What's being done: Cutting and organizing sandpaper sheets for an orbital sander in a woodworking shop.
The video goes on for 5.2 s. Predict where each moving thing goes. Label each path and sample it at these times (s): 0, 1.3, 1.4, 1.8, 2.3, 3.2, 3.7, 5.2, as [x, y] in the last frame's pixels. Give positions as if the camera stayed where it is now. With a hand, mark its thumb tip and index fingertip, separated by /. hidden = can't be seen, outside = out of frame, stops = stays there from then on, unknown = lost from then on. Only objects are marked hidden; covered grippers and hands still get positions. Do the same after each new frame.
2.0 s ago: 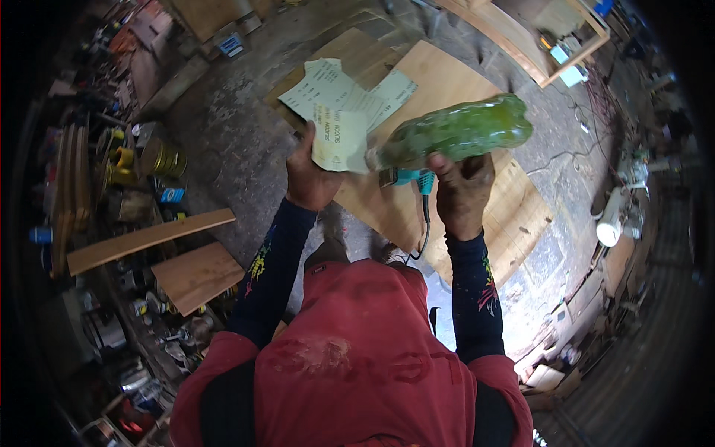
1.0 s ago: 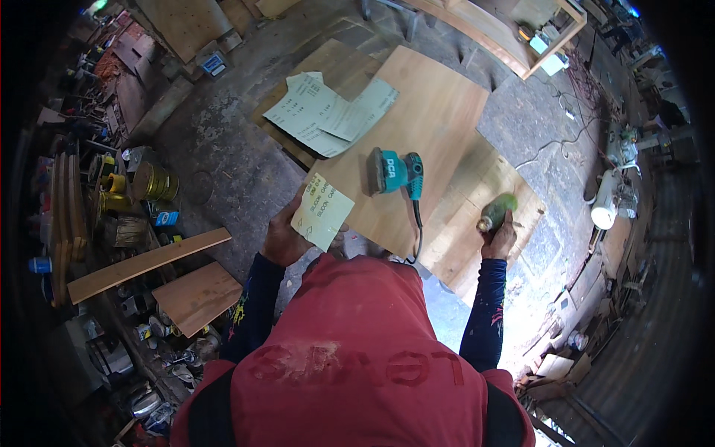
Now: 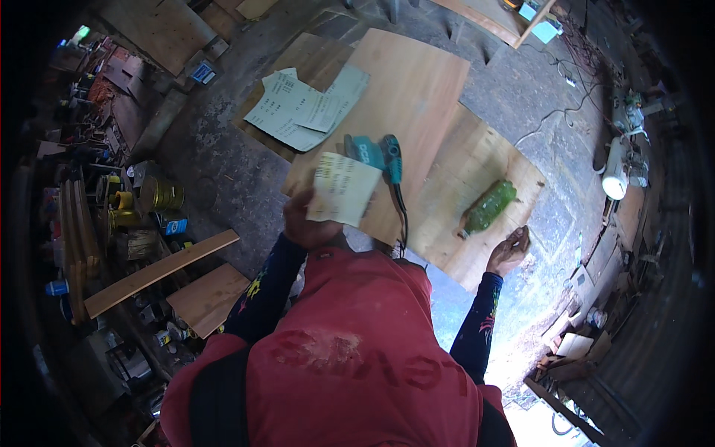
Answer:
yellowish sandpaper square: [343, 189] [308, 129] [313, 129] [326, 153] [310, 128] [277, 93] [263, 87] [463, 185]
dark sandpaper square with pale back: [320, 112] [328, 107] [337, 119] [360, 142] [332, 114] [310, 138] [294, 131] [456, 247]
left hand: [309, 191]/[347, 172] [296, 93]/[324, 92] [296, 98]/[324, 97] [300, 122]/[326, 123] [290, 102]/[316, 99] [248, 82]/[272, 67] [241, 96]/[250, 63] [457, 159]/[459, 160]
right hand: [518, 225]/[521, 222] [333, 138]/[308, 104] [340, 153]/[319, 121] [369, 168]/[340, 134] [331, 147]/[311, 110] [326, 165]/[299, 131] [306, 167]/[284, 129] [472, 258]/[477, 253]

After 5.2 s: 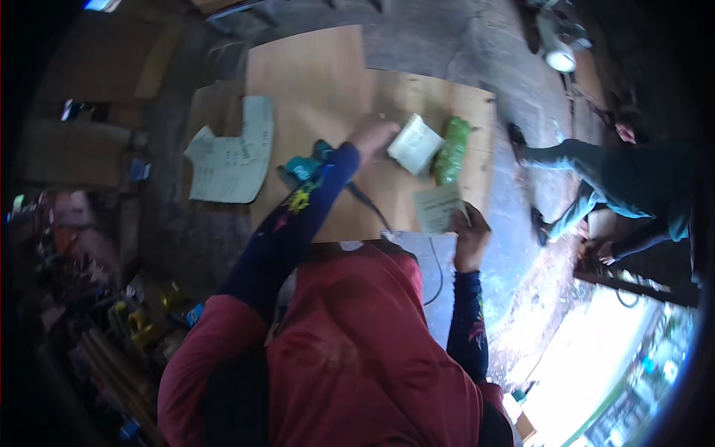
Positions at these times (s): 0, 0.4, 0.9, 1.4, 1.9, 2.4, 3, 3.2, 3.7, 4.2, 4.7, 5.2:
dark sandpaper square with pale back: [440, 209] [417, 163] [227, 189] [247, 200] [285, 211] [341, 262] [357, 270] [339, 254] [315, 195] hidden hidden hidden
pale printed sandpaper square: [200, 137] [200, 137] [200, 137] [206, 145] [166, 129] [263, 258] [325, 258] [303, 279] [256, 329] [259, 313] [226, 266] [233, 199]
left hand: [397, 127]/[400, 126] [217, 167]/[213, 158] [197, 150]/[198, 142] [220, 139]/[221, 134] [173, 138]/[175, 132] [252, 250]/[258, 243] [318, 259]/[318, 255] [297, 284]/[299, 281] [260, 332]/[260, 326] [255, 319]/[259, 313] [223, 270]/[223, 264] [223, 212]/[226, 203]
right hand: [460, 212]/[463, 204] [438, 173]/[440, 167] [240, 187]/[246, 184] [265, 202]/[270, 198] [296, 224]/[304, 220] [354, 270]/[356, 260] [368, 275]/[370, 272] [349, 260]/[351, 260] [320, 197]/[325, 193] [297, 178]/[304, 173] [312, 249]/[313, 241] [326, 126]/[329, 122]

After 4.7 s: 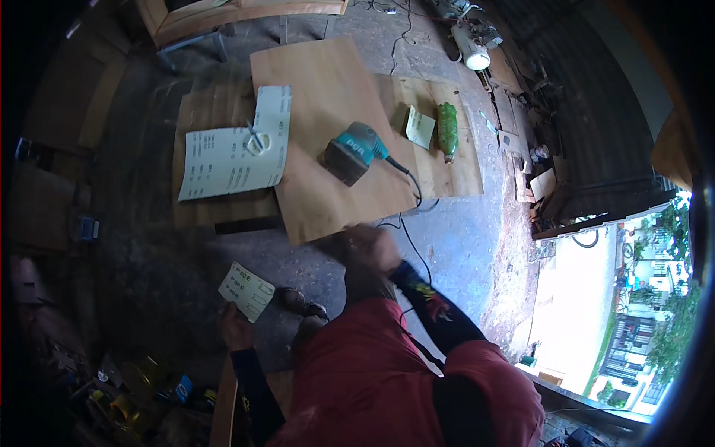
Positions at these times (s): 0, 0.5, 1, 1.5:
pale printed sandpaper square: [246, 292] [268, 194] [293, 109] [353, 105]
left hand: [232, 307]/[230, 300] [242, 216]/[244, 206] [249, 193]/[251, 191] [195, 189]/[175, 195]
right hand: [355, 234]/[352, 227] [360, 107]/[357, 106] [311, 102]/[302, 99] [375, 103]/[372, 96]

